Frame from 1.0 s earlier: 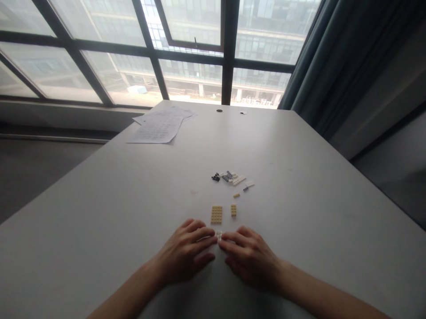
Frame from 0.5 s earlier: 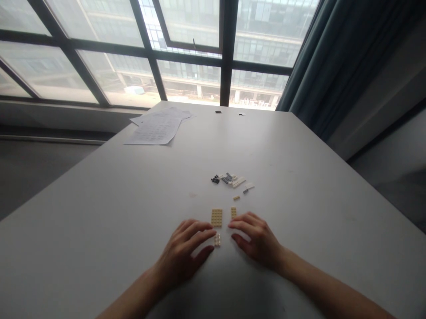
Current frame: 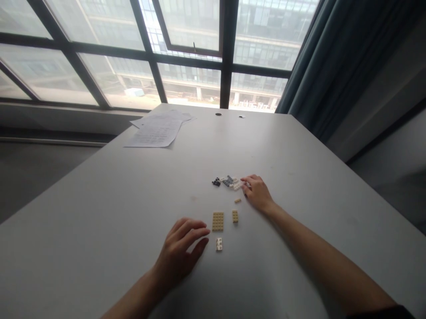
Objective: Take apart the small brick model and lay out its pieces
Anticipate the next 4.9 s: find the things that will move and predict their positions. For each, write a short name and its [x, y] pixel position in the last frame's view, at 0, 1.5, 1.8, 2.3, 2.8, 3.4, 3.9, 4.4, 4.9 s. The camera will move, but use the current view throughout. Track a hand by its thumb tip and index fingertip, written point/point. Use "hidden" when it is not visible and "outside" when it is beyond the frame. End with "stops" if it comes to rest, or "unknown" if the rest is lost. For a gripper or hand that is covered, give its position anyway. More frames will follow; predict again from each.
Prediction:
white 2x4 studded plate: [238, 185] [241, 238] [245, 237] [240, 235] [239, 239] hidden hidden hidden hidden
white wedge plate: hidden hidden hidden hidden hidden hidden hidden [222, 176] [253, 205]
left hand: [204, 238]/[210, 234] [227, 246]/[232, 237] [237, 242]/[241, 241] [231, 238]/[235, 237] [236, 252]/[242, 248] [236, 249]/[241, 249] [236, 247]/[242, 244] [235, 247]/[241, 246] [235, 245]/[242, 241]
right hand: [245, 184]/[240, 180] [244, 239]/[246, 234] [247, 237]/[244, 233] [244, 236]/[240, 237] [243, 238]/[236, 238] [242, 224]/[236, 225] [222, 179]/[220, 179] [222, 175]/[221, 177] [252, 205]/[253, 204]

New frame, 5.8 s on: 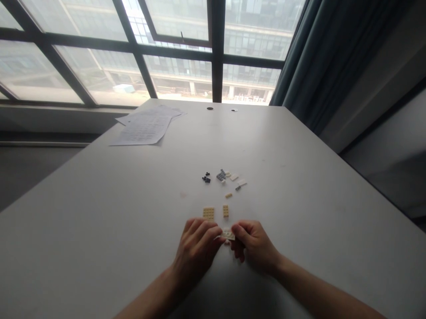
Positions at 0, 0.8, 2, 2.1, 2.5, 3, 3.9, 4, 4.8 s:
white wedge plate: [227, 236] [235, 228] [240, 227] stops
smooth white tile: [242, 183] [242, 183] [242, 183] [242, 183] [242, 183] [243, 181] [245, 182] [245, 181] [254, 179]
smooth white tile: [234, 177] [234, 177] [234, 177] [234, 177] [234, 177] [234, 177] hidden hidden [197, 202]
left hand: [220, 236]/[221, 237] [221, 239]/[230, 238] [219, 240]/[229, 240] [219, 238]/[228, 238] [214, 232]/[222, 226] [209, 218]/[215, 212] [234, 178]/[237, 178] [235, 179]/[237, 178] [192, 205]/[204, 201]
right hand: [232, 224]/[233, 244] [239, 230]/[240, 233] [240, 232]/[241, 227] [242, 227]/[242, 224] [241, 187]/[243, 180] [240, 180]/[242, 176] [243, 182]/[243, 179] [243, 182]/[244, 178] [256, 176]/[247, 182]

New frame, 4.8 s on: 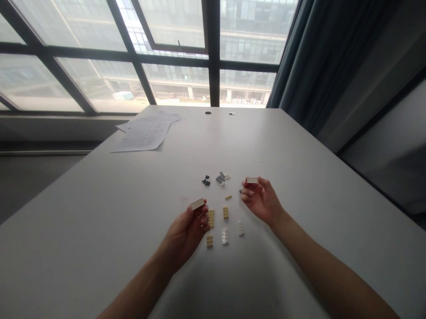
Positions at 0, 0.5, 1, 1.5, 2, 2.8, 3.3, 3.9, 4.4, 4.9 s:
smooth white tile: [252, 180] [246, 226] [237, 256] [233, 256] stops
smooth white tile: [198, 204] [214, 235] [225, 258] stops
gray wedge plate: [219, 180] [219, 180] [219, 180] [219, 180] [219, 180] [219, 180] [220, 178] [223, 208] [239, 229] [250, 219]
left hand: [193, 208]/[204, 203] [214, 241]/[216, 231] [225, 265]/[228, 251] [226, 262]/[227, 252] [227, 262]/[227, 251] [215, 209]/[220, 206] [221, 183]/[222, 185] [224, 209]/[223, 201] [237, 230]/[237, 226] [209, 205]/[209, 205]
right hand: [254, 177]/[245, 184] [249, 229]/[245, 223] [237, 268]/[236, 250] [233, 264]/[233, 252] [233, 264]/[232, 252] [249, 234]/[244, 237] [247, 234]/[243, 237] [246, 235]/[243, 224] [242, 236]/[242, 235] [252, 220]/[250, 225]

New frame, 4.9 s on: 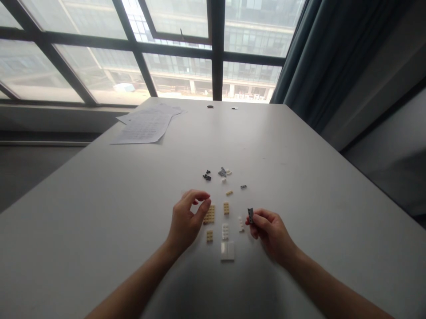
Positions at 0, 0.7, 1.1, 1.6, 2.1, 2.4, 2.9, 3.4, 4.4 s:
white wedge plate: [242, 225] [242, 225] [242, 225] [242, 225] [242, 225] [242, 225] [242, 225] [242, 225] [262, 208]
gray wedge plate: [250, 215] [231, 208] stops
gray wedge plate: [222, 173] [222, 173] [222, 173] [222, 173] [222, 173] [222, 173] [222, 171] [236, 197] [236, 208]
left hand: [209, 201]/[209, 200] [224, 220]/[231, 212] [224, 221]/[231, 212] [222, 217]/[228, 209] [212, 186]/[216, 179] [223, 176]/[225, 172] [223, 174]/[225, 168] [232, 202]/[233, 199] [234, 210]/[225, 205]
right hand: [252, 216]/[250, 222] [233, 210]/[238, 212] [234, 213]/[233, 208] [235, 206]/[235, 204] [243, 196]/[242, 194] [244, 196]/[242, 194] [245, 194]/[243, 193] [239, 202]/[238, 190] [264, 205]/[256, 211]

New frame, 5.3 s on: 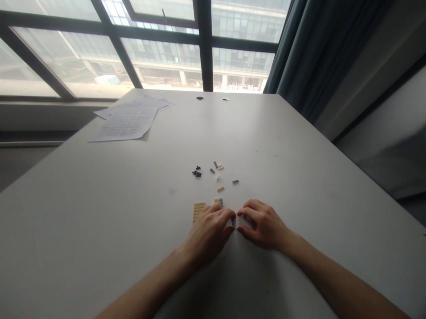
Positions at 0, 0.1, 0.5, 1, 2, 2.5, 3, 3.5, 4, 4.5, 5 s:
small gray brick: [235, 182] [235, 182] [235, 182] [235, 182] [235, 182] [235, 182] [235, 182] [234, 180] [246, 188] [252, 229] [249, 240]
small gray brick: [212, 171] [212, 171] [212, 171] [212, 171] [212, 171] [212, 170] [207, 180] [203, 187] [211, 192] [241, 238] [241, 244]
left hand: [229, 226]/[234, 221] [229, 226]/[235, 221] [232, 227]/[235, 220] [230, 228]/[235, 221] [217, 198]/[219, 192] [216, 172]/[215, 173] [206, 177]/[210, 174] [203, 184]/[207, 185] [208, 188]/[210, 188] [241, 242]/[240, 238] [242, 247]/[240, 245]
right hand: [240, 227]/[237, 216] [240, 227]/[237, 216] [241, 227]/[236, 213] [242, 228]/[237, 214] [242, 223]/[238, 210] [243, 214]/[240, 206] [243, 204]/[240, 196] [231, 183]/[230, 183] [249, 183]/[246, 188] [252, 235]/[252, 226] [251, 247]/[249, 235]

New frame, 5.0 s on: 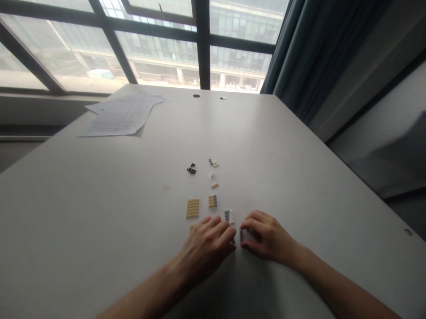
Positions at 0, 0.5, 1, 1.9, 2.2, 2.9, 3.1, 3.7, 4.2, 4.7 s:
small gray brick: [242, 236] [240, 236] [237, 236] [237, 237] [238, 237] [231, 199] [230, 199] [228, 199] [228, 199] hidden
small gray brick: [233, 239] [234, 238] [234, 239] [233, 238] [234, 238] [228, 198] [226, 198] [226, 200] [226, 200] hidden
black brick piece: [192, 171] [192, 171] [192, 171] [192, 171] [192, 171] [192, 171] [192, 171] [191, 172] [213, 186] [226, 197]
left hand: [234, 242]/[232, 240] [232, 241]/[227, 243] [232, 239]/[227, 243] [222, 222]/[223, 224] [210, 216]/[212, 218] [182, 202]/[184, 203] [182, 202]/[185, 203] [188, 176]/[192, 167] [210, 184]/[215, 186] [225, 196]/[231, 205]
right hand: [243, 243]/[241, 231] [240, 241]/[248, 238] [240, 241]/[245, 242] [236, 243]/[232, 234] [235, 243]/[233, 237] [229, 202]/[227, 198] [230, 203]/[228, 198] [230, 197]/[228, 194] [229, 198]/[229, 183] [225, 205]/[223, 194]

